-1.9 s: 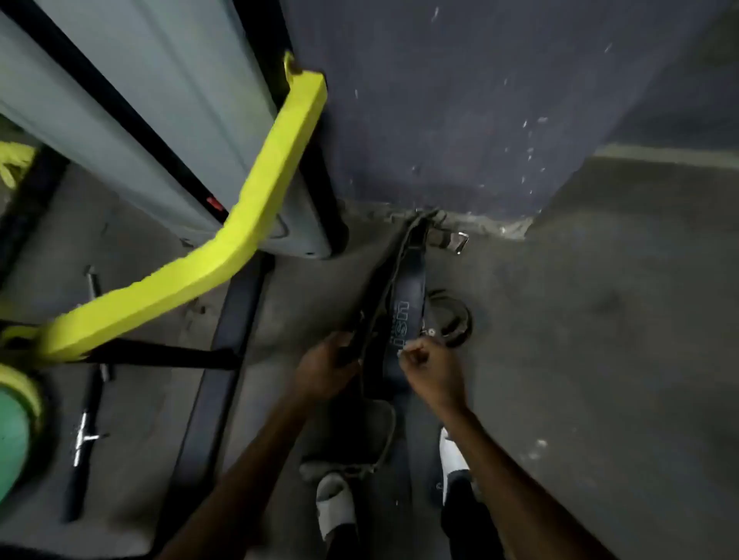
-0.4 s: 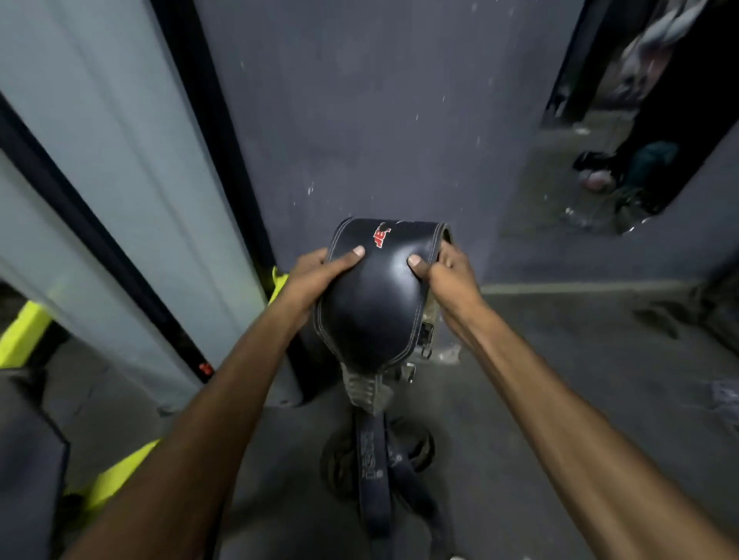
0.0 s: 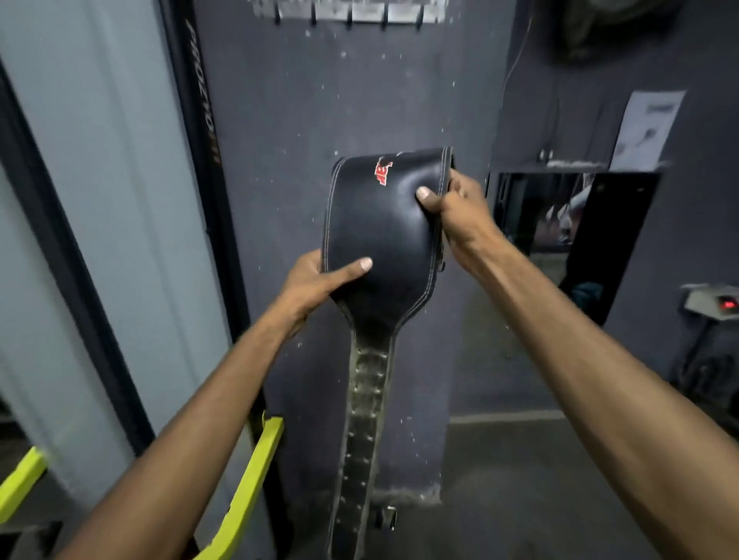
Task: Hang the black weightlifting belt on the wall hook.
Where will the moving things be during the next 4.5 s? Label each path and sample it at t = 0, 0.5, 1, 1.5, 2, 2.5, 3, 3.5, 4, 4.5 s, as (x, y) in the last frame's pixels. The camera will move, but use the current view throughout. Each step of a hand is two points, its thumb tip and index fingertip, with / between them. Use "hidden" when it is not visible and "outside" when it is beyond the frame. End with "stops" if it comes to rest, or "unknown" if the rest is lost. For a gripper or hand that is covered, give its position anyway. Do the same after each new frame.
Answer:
black leather weightlifting belt with red logo: (385, 214) (416, 114) (405, 122) (386, 162) (418, 230) (400, 275) (419, 292) (425, 295) (423, 295) (411, 259)
left hand: (368, 271)/(363, 261) outside/(431, 9) (421, 3)/(405, 7) (374, 15)/(363, 23) (420, 34)/(409, 24) outside/(426, 25) (423, 6)/(419, 41) (461, 28)/(462, 38) (442, 48)/(433, 94) (404, 71)/(404, 90)
right hand: (417, 199)/(409, 179) (489, 38)/(474, 17) (469, 169)/(455, 145) (447, 33)/outside outside (469, 40)/(478, 5) (454, 7)/outside outside/(495, 7) (461, 53)/(462, 42) (417, 87)/(438, 72)

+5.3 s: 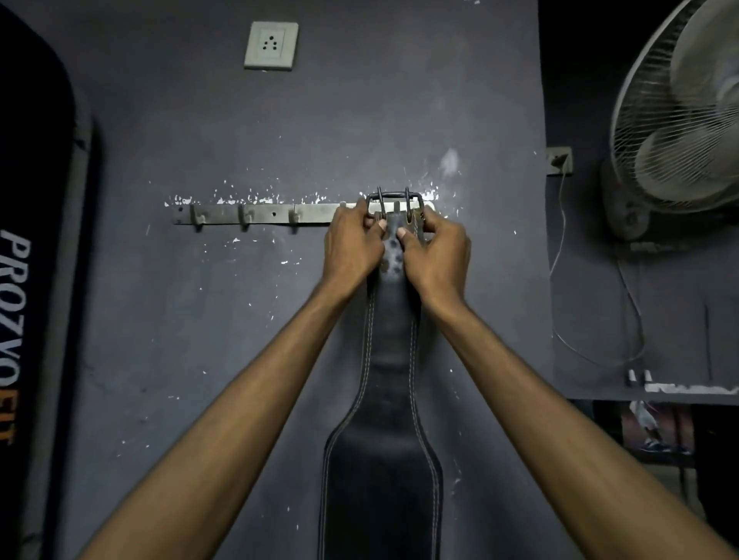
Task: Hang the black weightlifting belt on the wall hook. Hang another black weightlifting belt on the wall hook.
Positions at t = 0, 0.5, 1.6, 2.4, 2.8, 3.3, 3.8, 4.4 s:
black leather weightlifting belt with red logo: (383, 473) (396, 482) outside stops
left hand: (378, 225)/(373, 213) (390, 259)/(373, 222) outside unknown
right hand: (401, 232)/(405, 222) (410, 269)/(418, 242) outside unknown

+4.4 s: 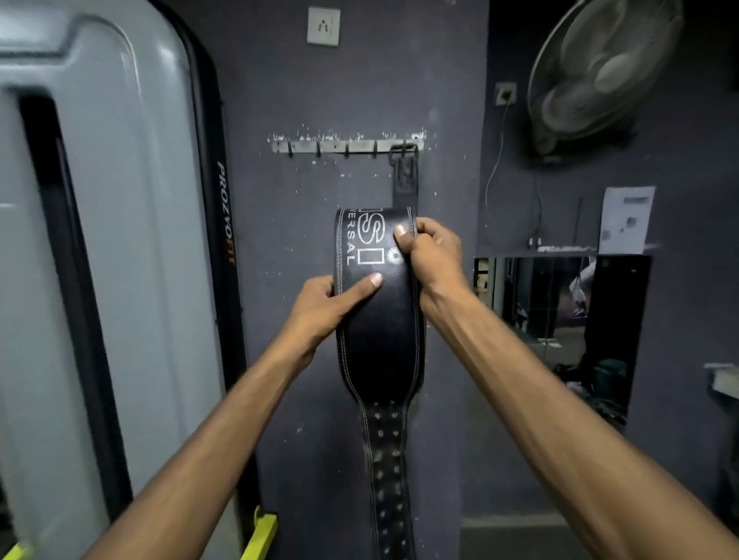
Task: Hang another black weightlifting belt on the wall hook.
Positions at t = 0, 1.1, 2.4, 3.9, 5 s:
black USI weightlifting belt: (379, 277) (347, 207) (349, 344) (394, 384) (408, 324)
left hand: (377, 279)/(374, 287) (347, 129)/(346, 136) (341, 189)/(348, 181) (392, 191)/(397, 189) (388, 194)/(381, 218)
right hand: (393, 236)/(392, 230) (363, 305)/(362, 273) (367, 151)/(385, 162) (417, 139)/(405, 168) (405, 201)/(401, 207)

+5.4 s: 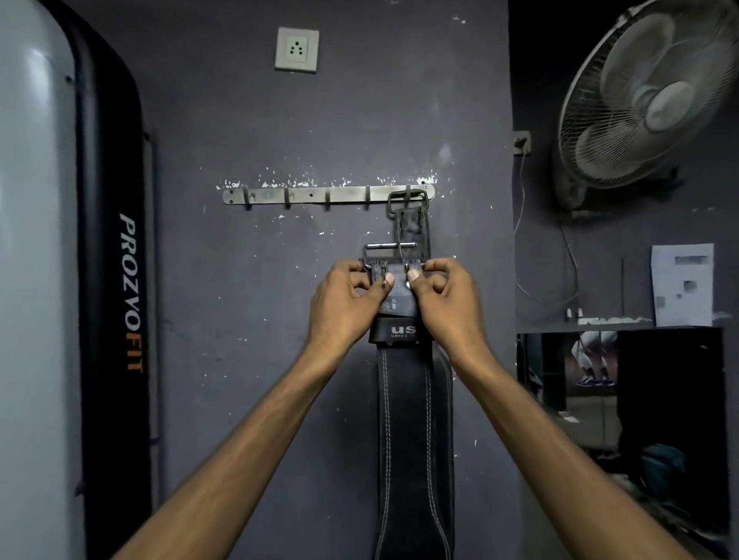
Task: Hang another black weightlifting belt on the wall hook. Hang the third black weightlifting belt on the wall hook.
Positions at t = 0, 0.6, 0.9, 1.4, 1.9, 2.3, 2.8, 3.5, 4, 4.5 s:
black USI weightlifting belt: (410, 473) (399, 386) (383, 372) (372, 388) (369, 464) stops
left hand: (389, 271)/(369, 269) (381, 242)/(367, 235) (365, 215)/(360, 224) (361, 215)/(345, 197) (357, 318)/(348, 299) (354, 530)/(357, 512) outside outside outside outside
right hand: (412, 267)/(419, 266) (396, 243)/(410, 219) (386, 218)/(391, 210) (378, 222)/(396, 191) (376, 307)/(386, 298) (393, 496)/(395, 486) outside outside outside outside

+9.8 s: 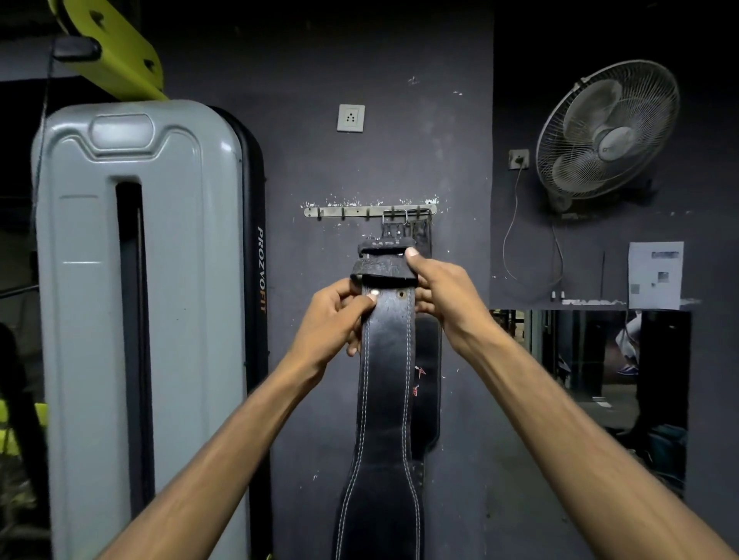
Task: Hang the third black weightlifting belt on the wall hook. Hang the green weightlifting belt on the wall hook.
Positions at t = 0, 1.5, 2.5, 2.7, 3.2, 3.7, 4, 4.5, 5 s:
black USI weightlifting belt: (383, 479) (352, 342) (381, 305) (376, 306) (361, 315) (355, 359) (355, 359) (355, 359) hidden
left hand: (372, 296)/(371, 303) (351, 267)/(352, 256) (365, 227)/(361, 235) (364, 214)/(360, 223) (361, 227)/(352, 229) (352, 301)/(345, 306) (347, 387)/(340, 390) outside outside
right hand: (407, 249)/(399, 270) (366, 277)/(371, 261) (375, 233)/(376, 236) (373, 221)/(377, 230) (369, 234)/(377, 234) (366, 296)/(374, 283) (363, 391)/(366, 381) outside outside

